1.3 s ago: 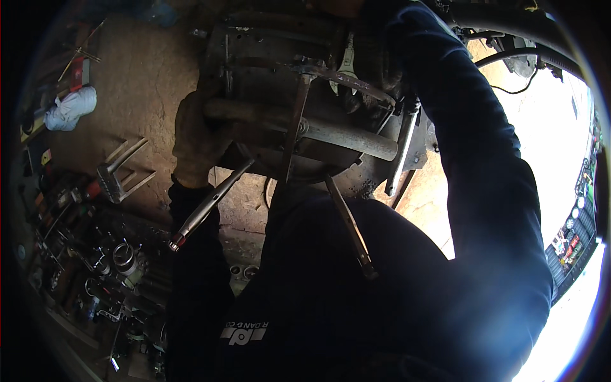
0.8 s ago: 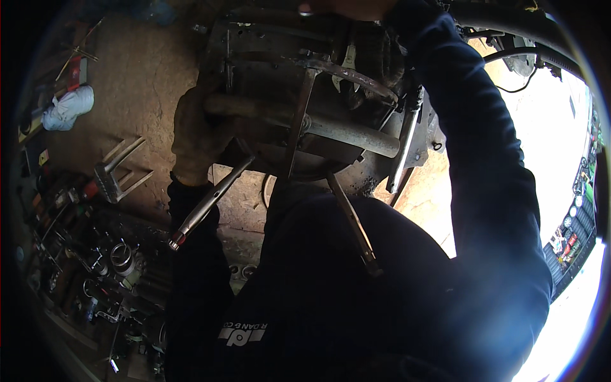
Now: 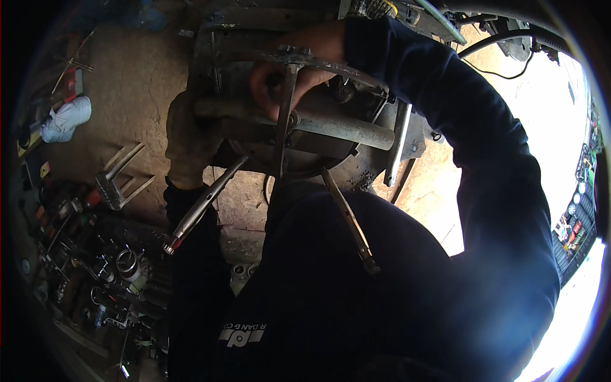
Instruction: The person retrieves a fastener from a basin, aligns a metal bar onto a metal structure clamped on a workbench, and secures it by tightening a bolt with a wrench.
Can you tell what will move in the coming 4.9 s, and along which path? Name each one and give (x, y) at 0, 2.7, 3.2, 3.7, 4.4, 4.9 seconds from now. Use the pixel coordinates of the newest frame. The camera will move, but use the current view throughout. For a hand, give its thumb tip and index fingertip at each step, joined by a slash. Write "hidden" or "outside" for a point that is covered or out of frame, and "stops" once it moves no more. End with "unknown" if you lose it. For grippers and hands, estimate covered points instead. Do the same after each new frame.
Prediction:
small dark metal nut: (275, 83) (292, 134) stops
right hand: (270, 109)/(249, 92) (309, 142)/(270, 126) (305, 139)/(280, 127) (305, 140)/(272, 130) (303, 136)/(278, 127) (305, 137)/(278, 129)

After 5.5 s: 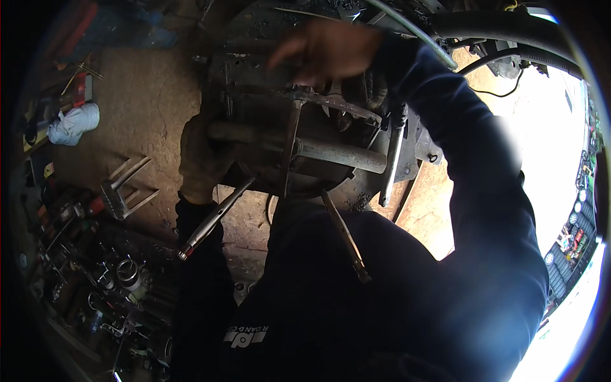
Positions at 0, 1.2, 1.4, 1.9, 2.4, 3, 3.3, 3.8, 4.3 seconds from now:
silver open-end wrench: hidden (320, 57) (292, 70) (255, 93) (325, 84) (270, 77) (279, 76) (321, 56) (280, 74)
right hand: (296, 91)/(273, 63) outside/(344, 1) outside/(291, 23) (210, 47)/(238, 50) (357, 22)/(360, 36) (233, 18)/(241, 29) (259, 20)/(267, 30) outside/(334, 12) (259, 9)/(264, 24)

